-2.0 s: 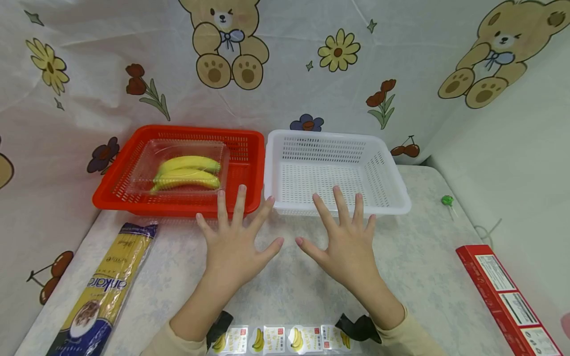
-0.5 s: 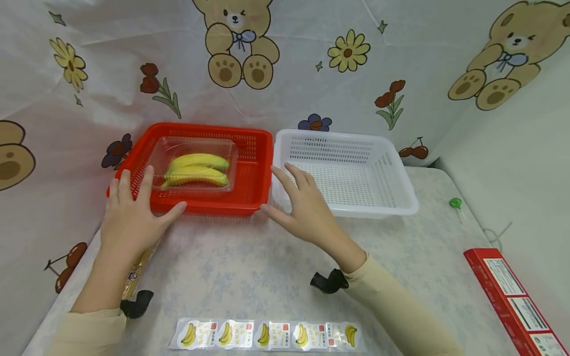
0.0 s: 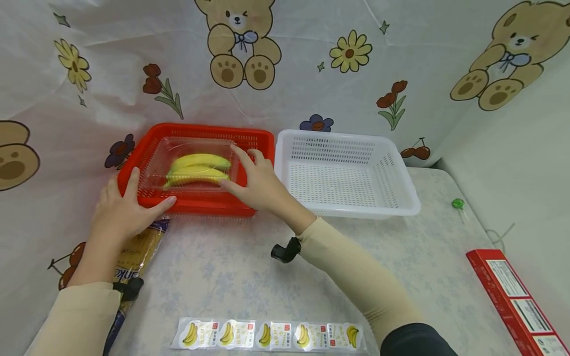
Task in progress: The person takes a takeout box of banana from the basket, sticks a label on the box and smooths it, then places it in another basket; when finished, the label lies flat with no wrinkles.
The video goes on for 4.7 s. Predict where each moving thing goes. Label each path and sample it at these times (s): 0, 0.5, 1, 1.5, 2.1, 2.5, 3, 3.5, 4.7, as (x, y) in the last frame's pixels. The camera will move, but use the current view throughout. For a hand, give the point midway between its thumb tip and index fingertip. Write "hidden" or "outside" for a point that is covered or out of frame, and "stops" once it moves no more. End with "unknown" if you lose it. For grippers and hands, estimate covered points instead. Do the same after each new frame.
clear plastic box of bananas: (192, 166) (190, 166) (191, 167) (193, 166) (200, 154) (208, 151) (227, 154) (250, 159) (273, 194)
left hand: (154, 185) (148, 186) (148, 186) (148, 186) (149, 187) (148, 187) (148, 187) (144, 174) (230, 189)
right hand: (227, 163) (220, 157) (222, 156) (221, 154) (232, 141) (246, 136) (269, 144) (297, 152) (325, 190)

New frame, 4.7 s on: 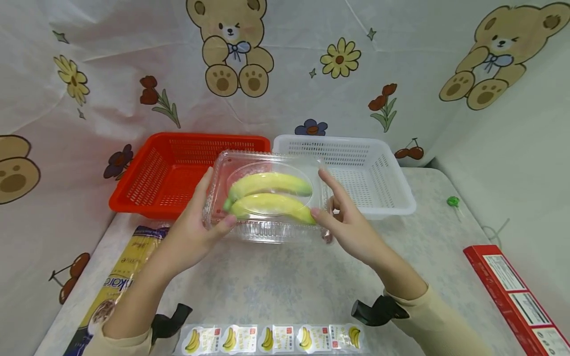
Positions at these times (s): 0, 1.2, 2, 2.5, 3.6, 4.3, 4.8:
clear plastic box of bananas: (268, 196) (287, 244) (292, 262) (302, 259) (309, 252) stops
left hand: (226, 193) (250, 248) (255, 270) (269, 263) (282, 254) (293, 261) (339, 329)
right hand: (320, 191) (342, 250) (341, 270) (348, 264) (359, 253) (375, 259) (391, 288)

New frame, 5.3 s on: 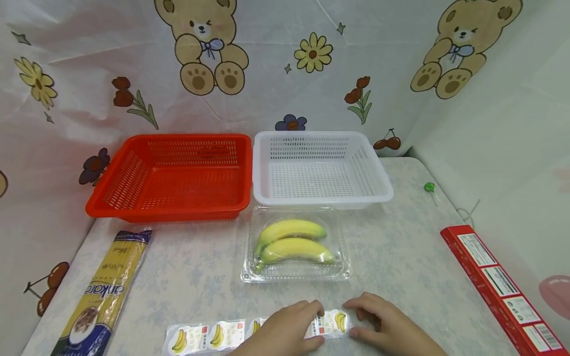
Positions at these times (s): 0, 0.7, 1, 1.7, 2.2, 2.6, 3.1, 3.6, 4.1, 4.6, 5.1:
white banana label sticker: (333, 322) (333, 322) (332, 321) (331, 320) (331, 320) (335, 313) (325, 291) (308, 256) (296, 235) stops
left hand: (329, 332) (331, 332) (331, 331) (331, 329) (331, 324) (333, 313) (319, 290) (301, 255) (291, 234) (289, 229) (286, 229)
right hand: (352, 322) (345, 324) (345, 323) (343, 321) (343, 322) (348, 309) (343, 291) (323, 258) (309, 237) (305, 231) (306, 230)

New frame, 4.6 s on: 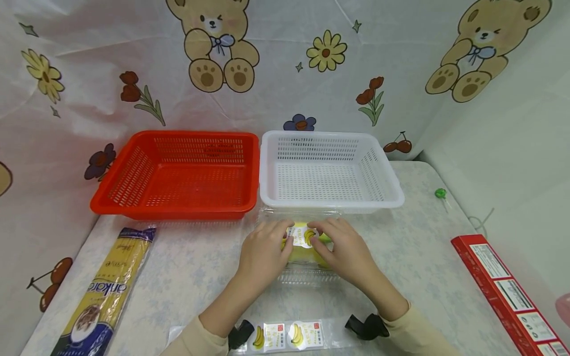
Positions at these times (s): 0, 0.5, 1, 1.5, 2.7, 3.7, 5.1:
clear plastic box of bananas: (301, 246) (301, 246) (301, 246) (301, 246) (301, 246) (304, 249) (311, 259)
left hand: (296, 233) (293, 233) (291, 239) (292, 242) (274, 240) (269, 243) (257, 243)
right hand: (313, 235) (313, 234) (317, 243) (317, 245) (341, 230) (396, 183) (393, 184)

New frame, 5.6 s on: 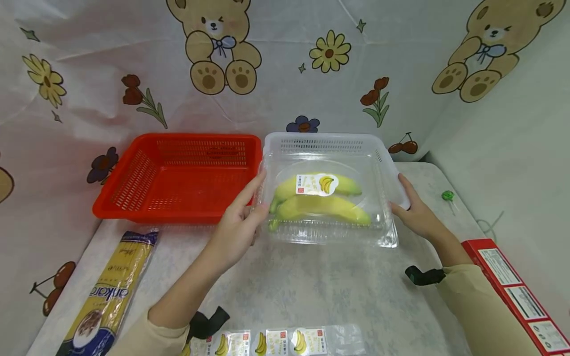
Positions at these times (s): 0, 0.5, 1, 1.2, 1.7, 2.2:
clear plastic box of bananas: (324, 199) (331, 168) (330, 172) (329, 175) (328, 180) (330, 182)
white banana label sticker: (316, 184) (325, 151) (330, 155) (330, 160) (332, 166) (332, 171)
left hand: (271, 187) (289, 152) (302, 151) (304, 155) (308, 158) (308, 164)

